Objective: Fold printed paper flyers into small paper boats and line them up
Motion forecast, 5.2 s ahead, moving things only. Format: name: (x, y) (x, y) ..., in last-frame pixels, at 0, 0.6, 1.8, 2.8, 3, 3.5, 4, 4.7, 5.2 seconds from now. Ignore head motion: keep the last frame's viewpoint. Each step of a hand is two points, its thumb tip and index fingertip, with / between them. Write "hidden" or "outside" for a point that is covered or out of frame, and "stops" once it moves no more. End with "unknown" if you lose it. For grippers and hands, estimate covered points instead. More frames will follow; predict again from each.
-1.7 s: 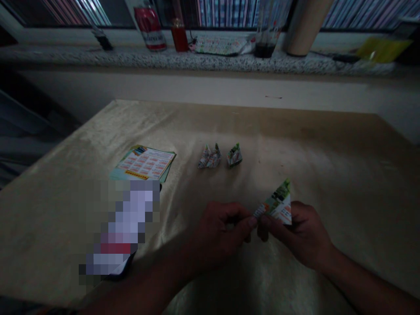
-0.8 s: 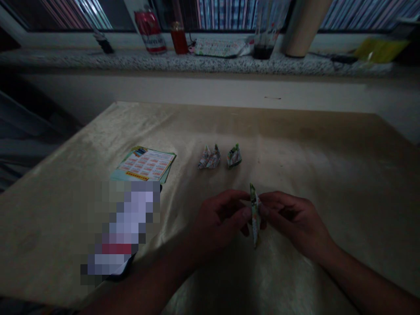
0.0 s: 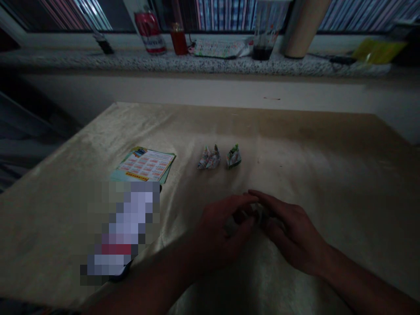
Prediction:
folded green and white paper flyer: (257, 214) (253, 226) (260, 219) (261, 217) (260, 214) (257, 204) (256, 212) (257, 216) (260, 211)
left hand: (253, 223)/(260, 203) (249, 205)/(253, 203) (254, 242)/(257, 230) (252, 239)/(256, 234) (250, 229)/(251, 228) (249, 212)/(246, 214) (259, 220)/(260, 204) (259, 221)/(257, 221) (252, 211)/(252, 214)
right hand: (264, 222)/(250, 195) (263, 226)/(259, 220) (267, 217)/(261, 198) (269, 238)/(264, 235) (266, 232)/(264, 231) (267, 214)/(270, 216) (264, 224)/(266, 228) (264, 229)/(261, 233) (258, 216)/(259, 219)

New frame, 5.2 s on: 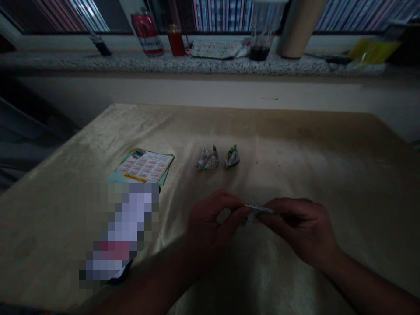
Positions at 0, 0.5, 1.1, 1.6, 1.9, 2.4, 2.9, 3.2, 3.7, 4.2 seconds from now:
folded green and white paper flyer: (258, 211) (255, 232) (261, 250) (258, 253) (255, 233) (258, 229) (258, 220) (260, 217) (256, 221) (255, 225)
left hand: (250, 211)/(251, 214) (249, 231)/(243, 238) (254, 238)/(238, 254) (255, 234)/(237, 250) (249, 222)/(240, 243) (248, 220)/(240, 240) (247, 220)/(244, 238) (250, 218)/(253, 240) (250, 216)/(251, 221) (255, 220)/(256, 222)
right hand: (257, 217)/(257, 219) (262, 232)/(257, 241) (262, 237)/(248, 241) (259, 236)/(252, 241) (254, 230)/(258, 246) (260, 221)/(256, 231) (256, 223)/(254, 235) (257, 226)/(260, 237) (257, 224)/(257, 229) (260, 224)/(252, 220)

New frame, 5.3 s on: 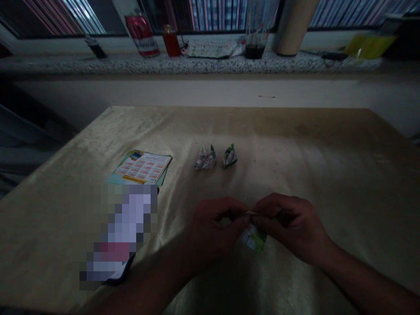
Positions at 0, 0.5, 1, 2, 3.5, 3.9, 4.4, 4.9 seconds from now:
folded green and white paper flyer: (253, 233) (258, 239) (252, 221) (245, 208) (244, 207) (248, 211) (252, 214) (252, 219)
left hand: (249, 218)/(250, 221) (247, 221)/(249, 225) (250, 213)/(246, 205) (245, 224)/(245, 212) (237, 202)/(242, 196) (246, 209)/(247, 204) (249, 212)/(248, 213) (251, 216)/(248, 201)
right hand: (251, 223)/(253, 219) (253, 225)/(258, 227) (255, 213)/(256, 215) (261, 216)/(250, 211) (248, 203)/(243, 196) (252, 204)/(251, 202) (253, 221)/(255, 228) (255, 219)/(257, 235)

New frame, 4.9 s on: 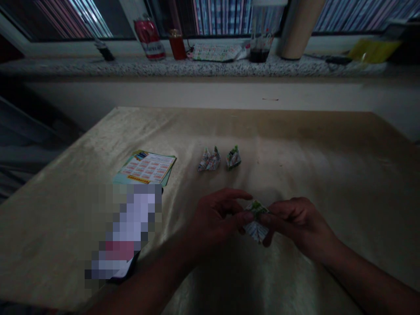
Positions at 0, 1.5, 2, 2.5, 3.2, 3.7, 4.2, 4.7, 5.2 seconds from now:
folded green and white paper flyer: (257, 220) (249, 200) (253, 199) (251, 213) (260, 203) (256, 206) (253, 214) (250, 227) (255, 230)
left hand: (256, 218)/(253, 202) (253, 210)/(248, 205) (253, 209)/(253, 205) (246, 205)/(251, 202) (252, 218)/(253, 217) (250, 211)/(239, 221) (252, 223)/(261, 213) (255, 235)/(258, 232) (254, 228)/(252, 242)
right hand: (260, 221)/(262, 237) (256, 209)/(255, 209) (259, 205)/(260, 204) (261, 221)/(258, 212) (267, 217)/(269, 217) (263, 210)/(273, 224) (263, 210)/(258, 210) (268, 229)/(263, 232) (261, 228)/(257, 232)

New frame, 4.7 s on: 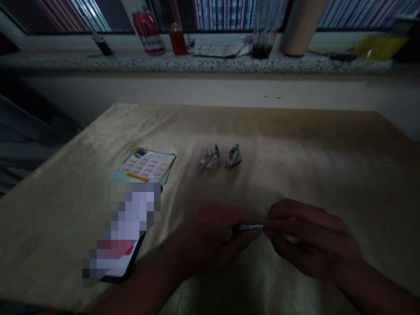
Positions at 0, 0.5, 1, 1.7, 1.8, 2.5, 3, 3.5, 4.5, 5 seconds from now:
folded green and white paper flyer: (251, 227) (256, 230) (254, 214) (257, 212) (256, 212) (263, 212) (274, 230) (280, 243) (260, 213) (262, 215)
left hand: (256, 235)/(259, 231) (255, 228)/(253, 242) (259, 225)/(257, 234) (255, 227)/(264, 204) (257, 228)/(264, 207) (254, 225)/(260, 208) (266, 232)/(268, 231) (271, 246)/(269, 240) (255, 224)/(258, 221) (257, 211)/(258, 211)
right hand: (270, 229)/(265, 232) (262, 228)/(258, 231) (265, 218)/(264, 224) (258, 230)/(254, 215) (258, 231)/(254, 217) (266, 217)/(265, 219) (264, 235)/(264, 221) (262, 238)/(269, 225) (264, 226)/(263, 222) (254, 225)/(259, 214)

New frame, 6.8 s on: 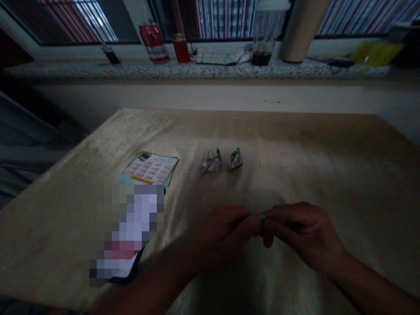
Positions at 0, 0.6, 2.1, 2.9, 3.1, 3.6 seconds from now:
folded green and white paper flyer: (262, 218) (258, 223) (265, 237) (252, 213) (258, 220) (254, 227)
left hand: (261, 220)/(260, 240) (262, 221)/(255, 253) (266, 227)/(262, 243) (254, 217)/(257, 217) (257, 221)/(254, 224) (256, 219)/(255, 223)
right hand: (260, 227)/(258, 239) (258, 229)/(262, 246) (265, 236)/(265, 253) (262, 214)/(257, 213) (262, 218)/(258, 221) (259, 222)/(258, 230)

